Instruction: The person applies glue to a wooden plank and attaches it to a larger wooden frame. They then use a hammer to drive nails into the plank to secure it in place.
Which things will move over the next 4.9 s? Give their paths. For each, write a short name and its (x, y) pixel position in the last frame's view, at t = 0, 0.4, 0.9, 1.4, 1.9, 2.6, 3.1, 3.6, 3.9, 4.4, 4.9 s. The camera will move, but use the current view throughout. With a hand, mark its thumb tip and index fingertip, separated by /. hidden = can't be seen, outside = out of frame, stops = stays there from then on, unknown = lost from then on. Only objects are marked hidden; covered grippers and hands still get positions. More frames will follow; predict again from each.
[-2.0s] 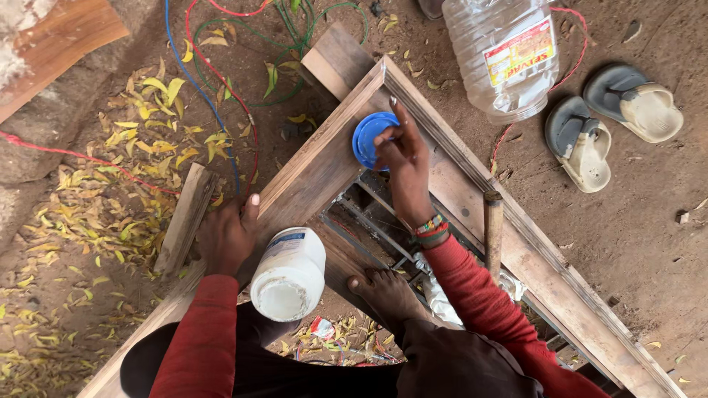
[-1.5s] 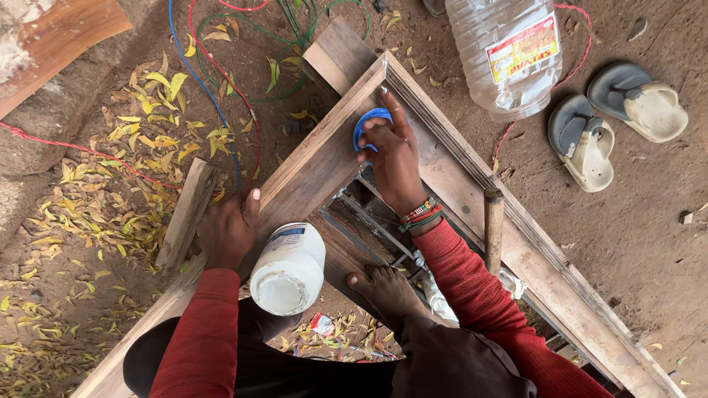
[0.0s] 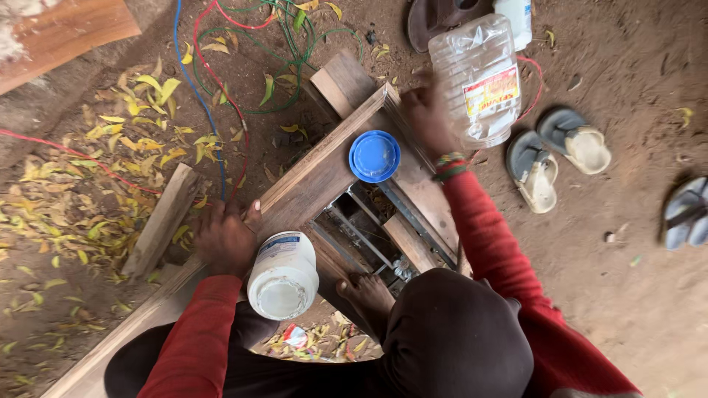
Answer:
light wooden trim plank: (426, 149) (426, 149) (426, 149) (426, 149) (426, 149) (414, 221) (415, 224) (416, 224) (412, 224) (404, 223) (397, 229)
left hand: (256, 204)/(237, 208) (244, 202)/(226, 199) (186, 228)/(178, 223) (168, 376)/(177, 386) (476, 384)/(468, 379) (559, 341)/(545, 329) (565, 347)/(552, 335) (569, 351)/(554, 344) (564, 347)/(549, 339) (554, 343)/(539, 330) (549, 339)/(529, 332)
right hand: (410, 90)/(421, 69) (394, 80)/(403, 56) (423, 343)/(448, 324) outside outside (560, 386)/(565, 388) (562, 381)/(566, 389) (561, 386)/(568, 393) (575, 397)/(569, 393) (581, 382)/(576, 386) outside

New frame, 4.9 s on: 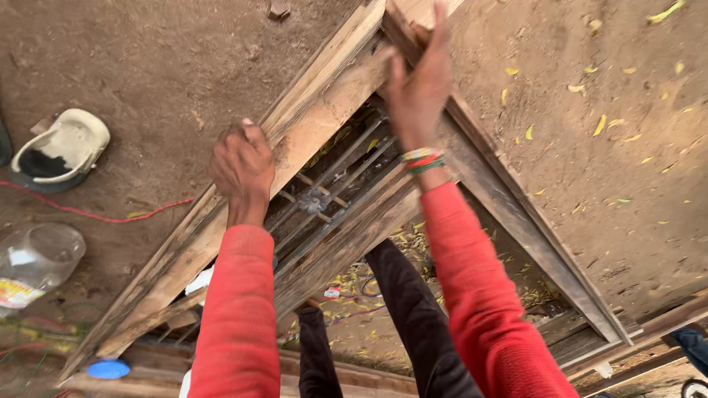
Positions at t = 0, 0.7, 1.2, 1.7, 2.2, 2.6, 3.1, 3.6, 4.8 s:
light wooden trim plank: (238, 171) (228, 184) (245, 152) (243, 159) (242, 171) (231, 173) (235, 177) (243, 161) (255, 178)
long dark grooved trim plank: (503, 177) (507, 192) (496, 171) (517, 177) (480, 138) (430, 62) (477, 158) (471, 163) (496, 177)
left hand: (246, 124)/(251, 141) (248, 121)/(252, 133) (277, 64)/(288, 86) (277, 73)/(287, 92) (295, 77)/(299, 96) (303, 74)/(300, 81) (307, 81)/(303, 81) (301, 73)/(301, 82) (310, 73)/(311, 89)
right hand: (392, 46)/(439, 2) (399, 46)/outside (395, 50)/(419, 39) (402, 39)/(423, 8) (434, 10)/outside (443, 14)/outside outside (413, 19)/(427, 3) (420, 12)/outside

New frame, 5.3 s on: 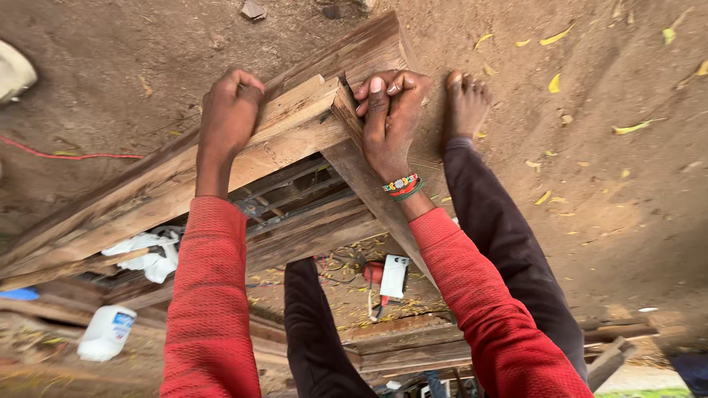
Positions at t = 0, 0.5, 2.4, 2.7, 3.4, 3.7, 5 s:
ball-peen hammer with wooden handle: (105, 262) (105, 262) hidden (50, 225) outside (336, 9) (352, 61)
long dark grooved trim plank: (356, 127) (355, 130) (444, 216) stops
left hand: (251, 88)/(256, 93) (283, 66)/(290, 61) (250, 291)/(259, 284) (225, 224)/(232, 217) (335, 92)/(335, 79) (343, 94)/(343, 79) (349, 92)/(342, 81)

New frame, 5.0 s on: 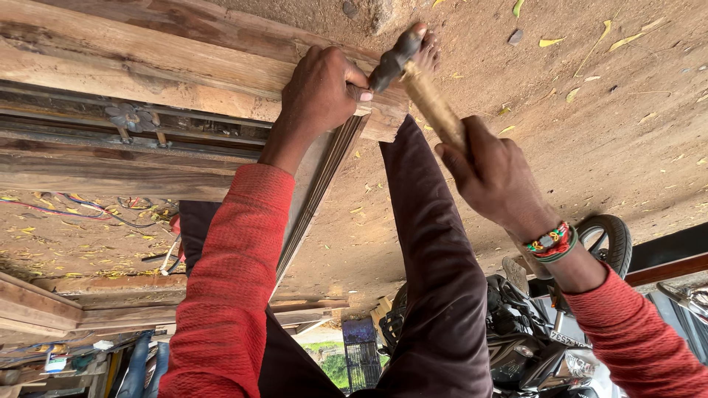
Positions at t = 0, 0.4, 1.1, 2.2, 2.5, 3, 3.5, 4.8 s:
ball-peen hammer with wooden handle: (451, 133) (467, 126) (462, 129) (479, 121) (457, 128) (460, 133) (479, 122) (490, 108)
left hand: (367, 100)/(366, 88) (364, 102)/(364, 90) (359, 102)/(365, 86) (356, 133)/(338, 80) (363, 117)/(339, 83) (367, 116)/(344, 91) (366, 115)/(343, 92) (372, 115)/(346, 87)
right hand: (445, 143)/(462, 139) (449, 139)/(468, 141) (452, 141)/(473, 144) (458, 131)/(480, 136) (444, 140)/(465, 145) (448, 145)/(469, 148) (461, 137)/(480, 146) (461, 133)/(484, 139)

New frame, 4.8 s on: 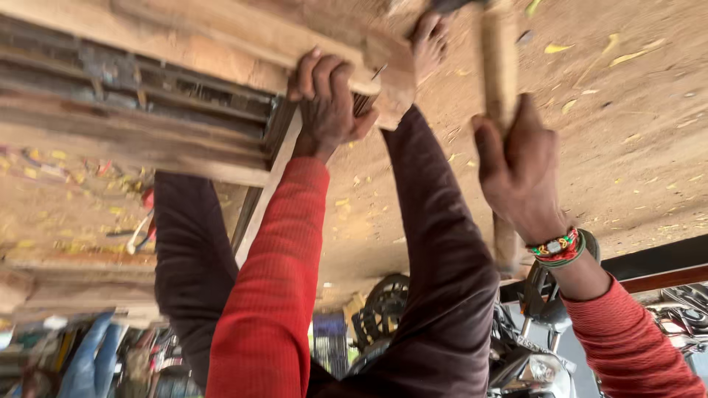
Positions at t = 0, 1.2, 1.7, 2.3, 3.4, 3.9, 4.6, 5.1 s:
ball-peen hammer with wooden handle: (500, 105) (498, 104) (465, 127) (465, 127) (449, 130) (480, 110) (501, 109) (479, 113)
right hand: (467, 129)/(490, 138) (463, 122)/(480, 136) (455, 131)/(477, 136) (458, 130)/(475, 140) (457, 115)/(474, 125) (449, 124)/(466, 133) (471, 109)/(479, 114) (457, 123)/(471, 122)

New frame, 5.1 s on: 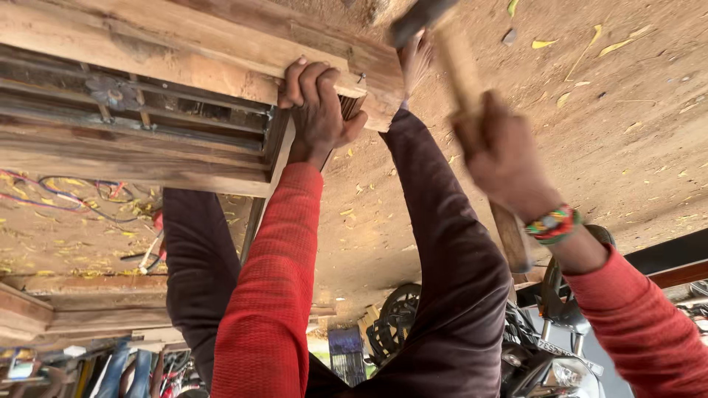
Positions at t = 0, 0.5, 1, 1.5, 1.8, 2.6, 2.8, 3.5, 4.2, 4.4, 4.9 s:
ball-peen hammer with wooden handle: (470, 111) (441, 129) (481, 101) (465, 110) (456, 112) (443, 133) (489, 100) (435, 127) (456, 109) (445, 129) (483, 110)
right hand: (448, 122)/(463, 120) (449, 120)/(461, 120) (449, 110)/(461, 125) (451, 114)/(465, 120) (448, 120)/(460, 124) (439, 127)/(452, 131) (455, 116)/(462, 130) (442, 118)/(454, 128) (445, 118)/(461, 130) (440, 108)/(459, 134) (444, 107)/(459, 130)

